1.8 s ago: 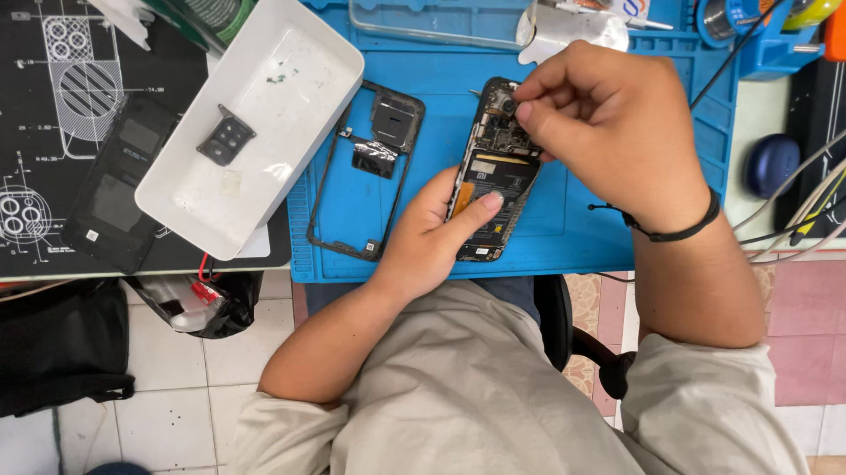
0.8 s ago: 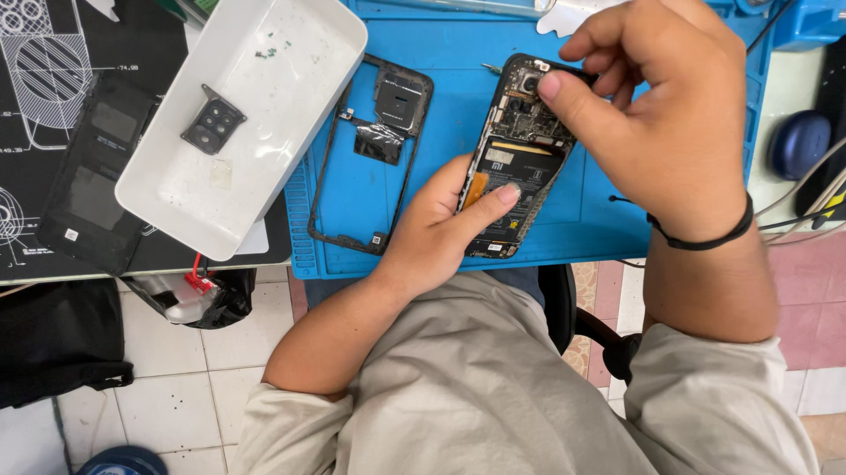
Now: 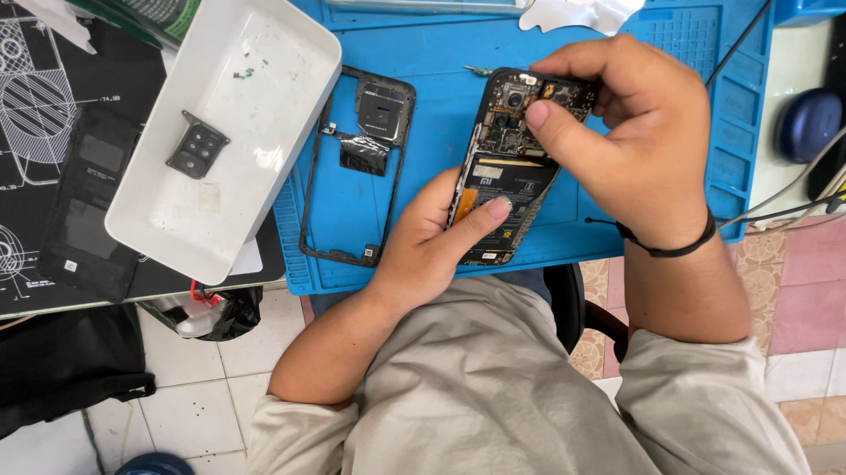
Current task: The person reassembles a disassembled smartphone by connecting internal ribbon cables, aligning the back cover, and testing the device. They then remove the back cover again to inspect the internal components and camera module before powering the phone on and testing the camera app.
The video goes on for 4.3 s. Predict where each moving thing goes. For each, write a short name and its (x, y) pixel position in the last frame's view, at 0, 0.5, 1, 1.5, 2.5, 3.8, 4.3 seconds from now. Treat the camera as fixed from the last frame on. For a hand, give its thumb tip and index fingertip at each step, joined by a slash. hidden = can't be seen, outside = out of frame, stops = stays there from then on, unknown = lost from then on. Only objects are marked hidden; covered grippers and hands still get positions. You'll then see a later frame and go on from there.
black Xiaomi smartphone: (517, 166) (522, 166) (524, 170) (542, 182) (546, 188) (537, 189) (531, 174)
left hand: (498, 206)/(509, 170) (502, 206)/(515, 176) (495, 130)/(506, 172) (511, 152)/(522, 171) (511, 162)/(539, 156) (539, 224)/(524, 140) (530, 221)/(524, 161)
right hand: (532, 107)/(545, 71) (540, 108)/(554, 76) (559, 123)/(581, 96) (552, 145)/(575, 122) (572, 157)/(589, 139) (592, 167)/(592, 141) (579, 133)/(575, 115)

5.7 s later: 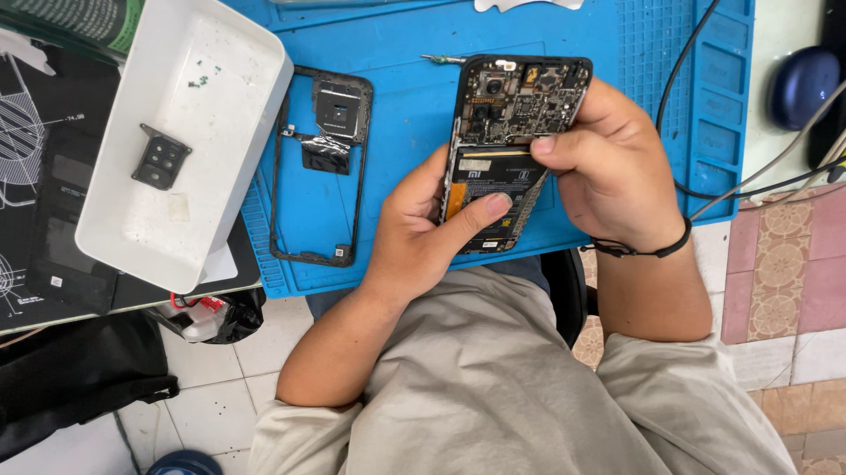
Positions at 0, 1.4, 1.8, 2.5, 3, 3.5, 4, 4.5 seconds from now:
left hand: (501, 205)/(494, 140) (538, 266)/(495, 137) (540, 266)/(495, 139) (541, 269)/(496, 142) (539, 269)/(496, 142) (540, 270)/(498, 143) (539, 272)/(496, 145) (541, 277)/(493, 152)
right hand: (543, 147)/(526, 103) (525, 187)/(539, 143) (525, 188)/(539, 146) (524, 187)/(537, 149) (524, 190)/(536, 151) (527, 190)/(539, 149) (524, 191)/(538, 152) (531, 194)/(544, 152)

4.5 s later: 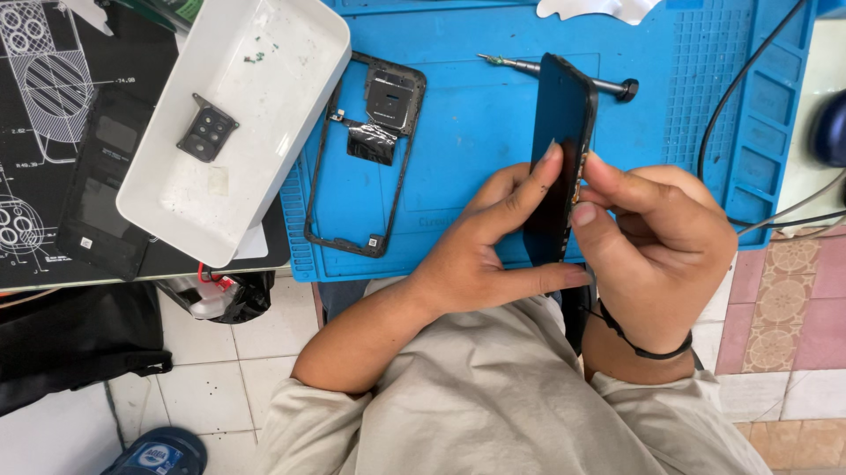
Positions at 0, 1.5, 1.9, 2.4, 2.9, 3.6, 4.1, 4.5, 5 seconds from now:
black Xiaomi smartphone: (560, 158) (560, 159) (564, 153) (579, 125) (558, 123) (558, 124) (564, 121) (563, 122) (570, 112)
right hand: (580, 206)/(601, 167) (576, 202)/(603, 164) (580, 210)/(611, 162) (604, 161)/(631, 99) (567, 185)/(607, 101) (564, 185)/(607, 107) (565, 185)/(610, 108) (566, 183)/(611, 106) (573, 179)/(621, 97)

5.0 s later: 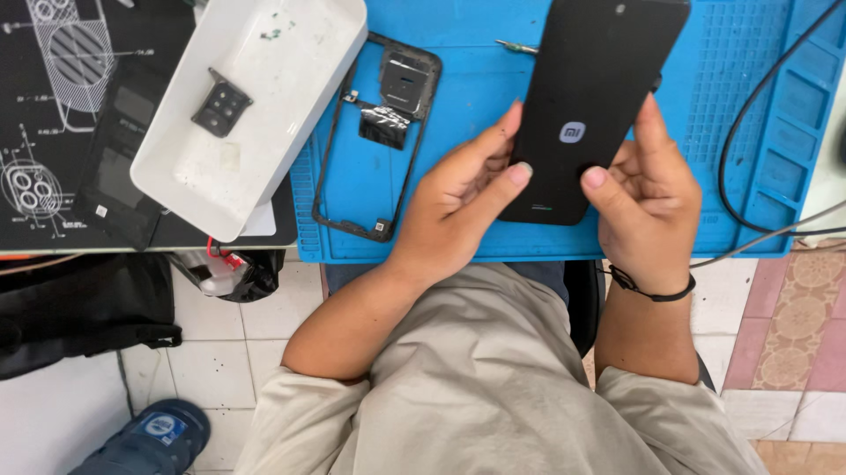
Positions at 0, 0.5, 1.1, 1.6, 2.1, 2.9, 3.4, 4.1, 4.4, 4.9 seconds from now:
black Xiaomi smartphone: (588, 103) (597, 106) (599, 108) (610, 108) (572, 152) (627, 85) (620, 89) (596, 160) (626, 134) (636, 90)
left hand: (521, 178)/(518, 115) (535, 188)/(522, 114) (530, 185)/(525, 119) (519, 212)/(506, 171) outside outside outside/(715, 372) unknown
right hand: (588, 172)/(641, 91) (593, 168)/(638, 72) (595, 174)/(650, 85) (605, 176)/(653, 97) (580, 166)/(592, 112) (628, 144)/(669, 57) (623, 146)/(664, 59) (628, 174)/(651, 92) (652, 180)/(675, 92) (662, 148)/(711, 43)

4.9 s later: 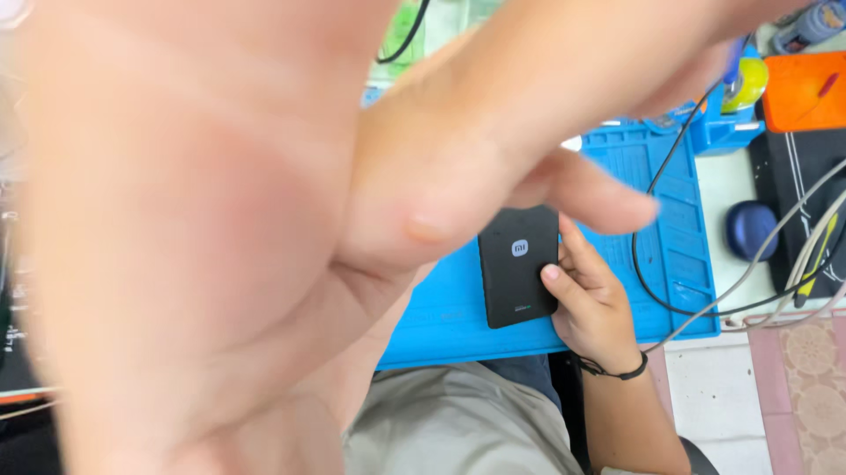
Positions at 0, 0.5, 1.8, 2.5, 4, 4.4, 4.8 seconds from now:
black Xiaomi smartphone: (518, 244) (507, 254) (465, 253) (466, 248) (520, 363) (455, 229) (462, 165)
grey cable: (743, 277) (743, 277) (743, 277) (737, 307) (766, 323) stops
left hand: (496, 224)/(421, 28) (487, 321)/(458, 241) (460, 291)/(459, 246) (460, 288)/(460, 244) (472, 401)/(494, 367) (429, 284)/(431, 227) (449, 202)/(442, 140)
right hand: (545, 276)/(551, 216) (536, 291)/(543, 232) (534, 230)/(535, 203) (707, 320)/(722, 288) (388, 331)/(362, 328) (412, 284)/(390, 254) (496, 196)/(481, 122)

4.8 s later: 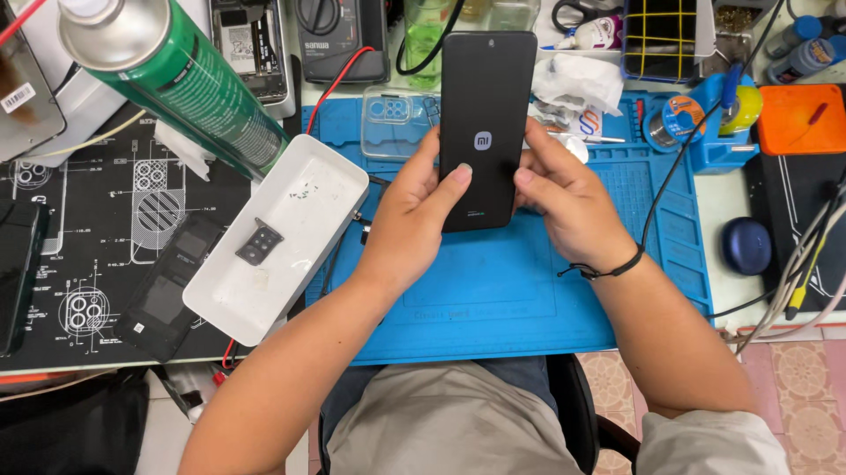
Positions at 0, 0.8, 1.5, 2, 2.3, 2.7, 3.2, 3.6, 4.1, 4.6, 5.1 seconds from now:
black Xiaomi smartphone: (484, 132) (493, 137) (489, 144) (487, 152) (488, 156) (486, 155) (487, 154) (452, 157) (483, 191) (507, 211) (519, 225)
left hand: (470, 165)/(465, 108) (475, 190)/(451, 113) (475, 204)/(446, 122) (481, 208)/(452, 126) (483, 211)/(459, 130) (487, 211)/(455, 125) (481, 203)/(448, 125) (485, 239)/(449, 150) (481, 223)/(511, 218) (495, 240)/(512, 223) (504, 257)/(515, 242)
right hand: (515, 162)/(504, 94) (513, 201)/(516, 109) (509, 205)/(511, 114) (507, 204)/(511, 117) (509, 207)/(510, 120) (504, 217)/(517, 128) (503, 217)/(520, 130) (482, 260)/(471, 189) (528, 205)/(514, 193) (540, 206)/(519, 181) (548, 199)/(562, 156)

